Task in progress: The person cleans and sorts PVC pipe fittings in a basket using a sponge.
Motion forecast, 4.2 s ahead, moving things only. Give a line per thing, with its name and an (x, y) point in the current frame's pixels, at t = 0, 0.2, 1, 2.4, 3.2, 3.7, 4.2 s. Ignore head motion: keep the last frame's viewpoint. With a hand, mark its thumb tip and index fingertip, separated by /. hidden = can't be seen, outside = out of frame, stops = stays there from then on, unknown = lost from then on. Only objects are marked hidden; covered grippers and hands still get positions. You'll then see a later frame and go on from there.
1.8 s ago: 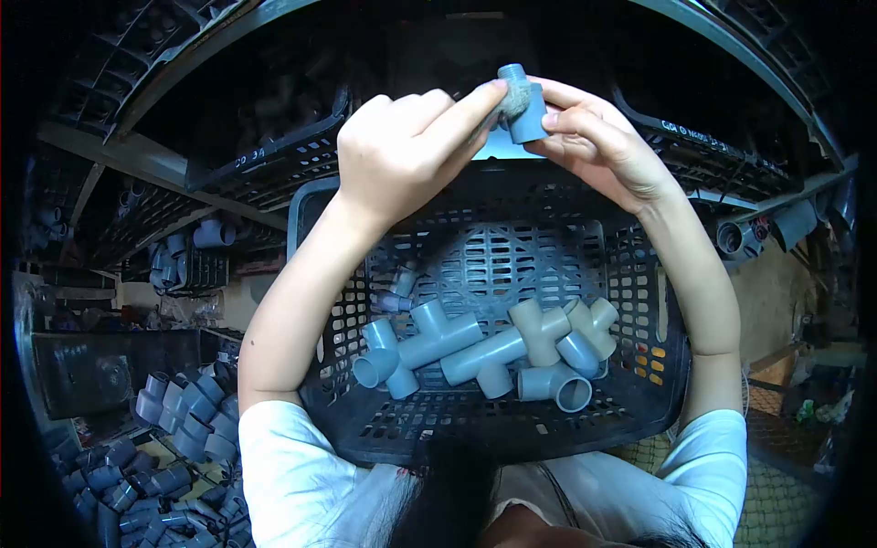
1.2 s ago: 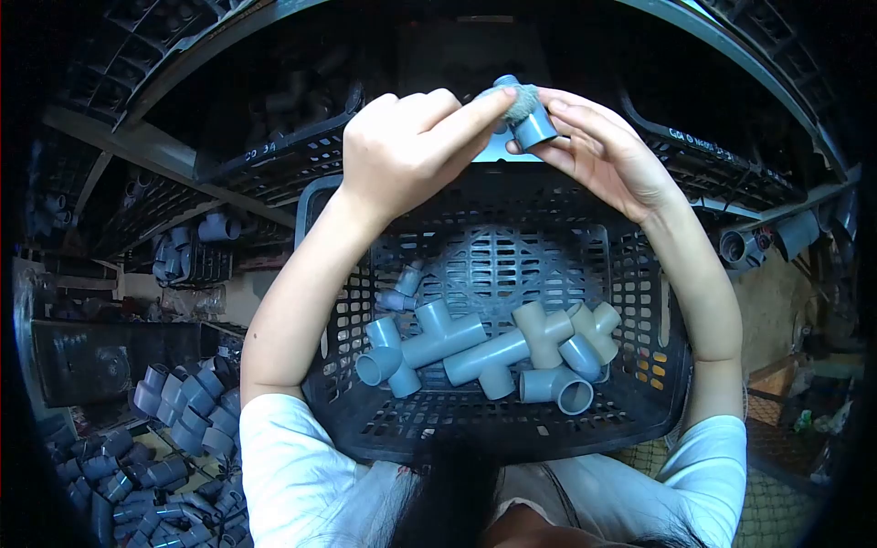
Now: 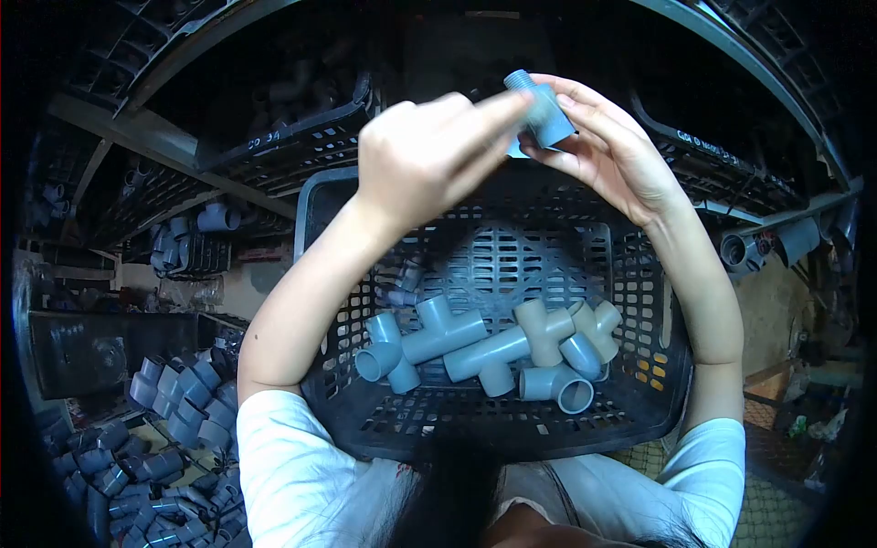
green scouring sponge: (533, 105) (551, 146) (529, 100) (538, 114) (545, 127) (517, 116) (514, 94)
grey threaded PVC adapter: (540, 110) (534, 108) (531, 106) (524, 94) (530, 98) (545, 110) (530, 128)
left hand: (499, 140)/(534, 107) (506, 155)/(554, 132) (499, 131)/(534, 100) (490, 134)/(531, 103) (493, 140)/(540, 117) (495, 140)/(536, 115) (492, 120)/(521, 87)
right hand: (562, 95)/(527, 81) (560, 93)/(527, 84) (557, 97)/(525, 90) (560, 100)/(525, 88) (565, 95)/(527, 91) (561, 93)/(527, 113) (539, 119)/(519, 108)

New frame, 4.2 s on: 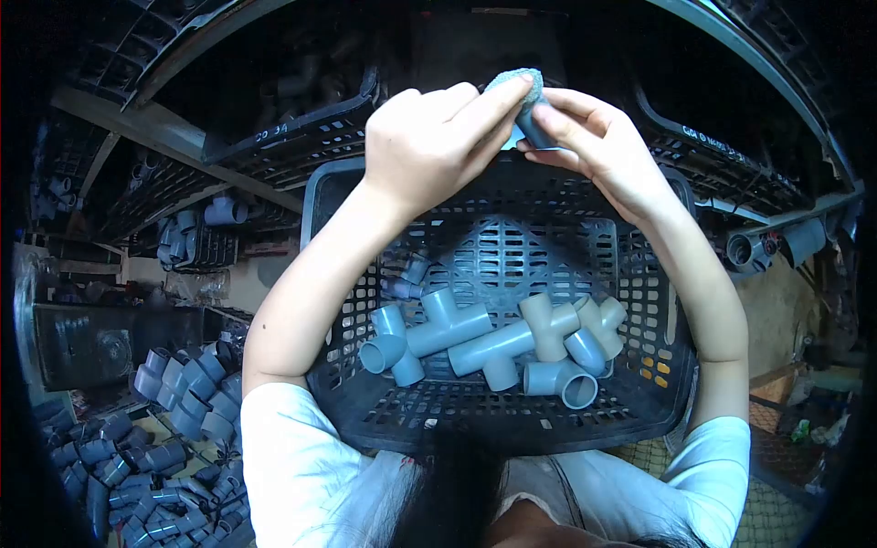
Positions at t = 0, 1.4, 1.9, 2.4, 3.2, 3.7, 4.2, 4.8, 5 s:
green scouring sponge: (518, 85) (506, 75) (417, 36) (427, 47) (437, 84) (443, 106) (488, 7) (530, 38) (557, 93)
grey threaded PVC adapter: (534, 119) (576, 91) (569, 95) hidden hidden hidden hidden hidden hidden
large beige PVC tee: (548, 325) (548, 325) (548, 325) (548, 325) (548, 325) (545, 325) (532, 152) (536, 82) (558, 84)
left hand: (496, 112)/(525, 78) (482, 110)/(514, 63) (430, 30)/outside (441, 44)/(442, 1) (430, 43)/(436, 35) (480, 73)/(479, 54) (500, 11)/outside (508, 61)/(533, 38) (535, 103)/(566, 84)
right hand: (543, 110)/(523, 100) (600, 66)/(537, 105) (563, 109)/(575, 80) (537, 79)/(543, 65) (515, 185)/(517, 164) (562, 344)/(565, 307) (574, 200)/(571, 148) (559, 45)/(540, 60) (575, 40)/(546, 64)

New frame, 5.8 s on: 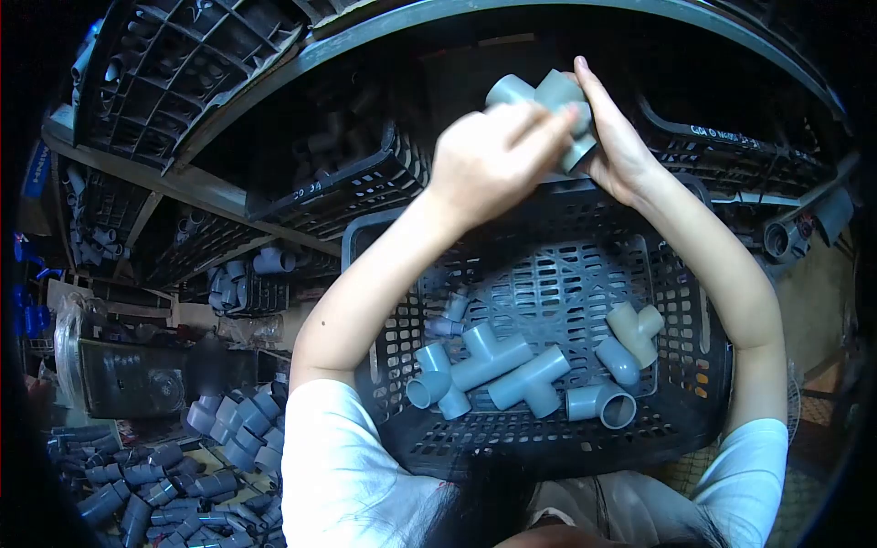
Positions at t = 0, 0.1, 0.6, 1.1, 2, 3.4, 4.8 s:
green scouring sponge: (574, 119) (533, 85) (548, 111) (565, 110) (560, 108) (525, 95) (556, 119)
large beige PVC tee: (545, 110) (553, 119) (549, 109) (555, 113) (563, 113) (558, 115) (549, 124)
left hand: (554, 139)/(572, 113) (533, 111)/(539, 81) (540, 131)/(548, 102) (538, 128)/(555, 98) (537, 135)/(573, 113) (520, 117)/(524, 92) (547, 127)/(543, 100)
right hand: (575, 66)/(550, 86) (582, 61)/(544, 77) (583, 60)/(550, 79) (585, 58)/(554, 80) (602, 52)/(540, 78) (561, 70)/(558, 66) (571, 77)/(537, 79)

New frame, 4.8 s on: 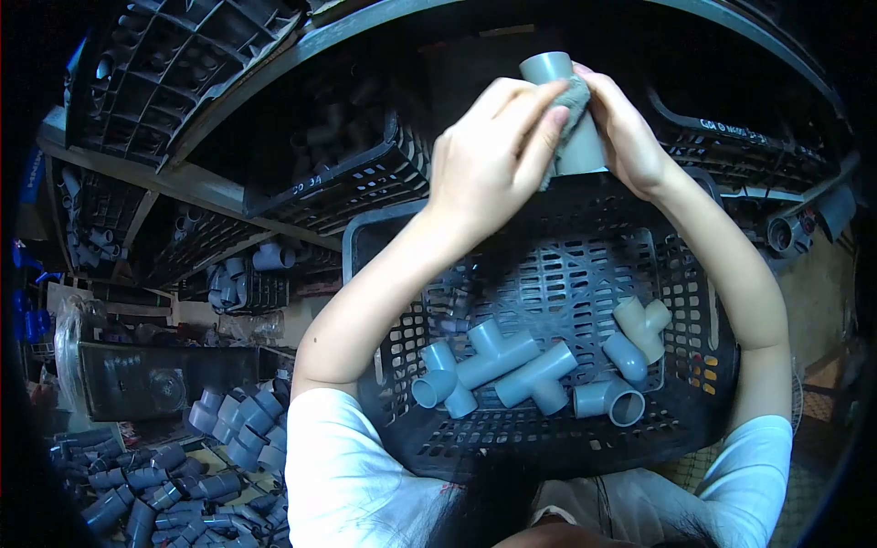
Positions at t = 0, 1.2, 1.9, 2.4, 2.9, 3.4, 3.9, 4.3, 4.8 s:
green scouring sponge: (570, 110) (601, 150) (604, 170) (599, 158) (553, 109) (557, 129) (610, 173) (605, 162) (561, 113)
large beige PVC tee: (565, 115) (558, 111) (574, 127) (579, 128) (578, 148) (572, 154) (567, 146) (570, 129) (568, 128)
left hand: (561, 118)/(556, 90) (567, 162)/(600, 131) (568, 172)/(602, 146) (570, 169)/(606, 147) (557, 139)/(563, 113) (545, 147)/(554, 125) (575, 183)/(600, 154) (579, 177)/(605, 144) (552, 135)/(563, 105)
right hand: (584, 66)/(547, 68) (572, 65)/(532, 89) (571, 64)/(535, 108) (568, 71)/(546, 106) (560, 100)/(552, 121) (556, 107)/(552, 114) (554, 97)/(554, 125) (568, 72)/(568, 100) (566, 74)/(569, 98)

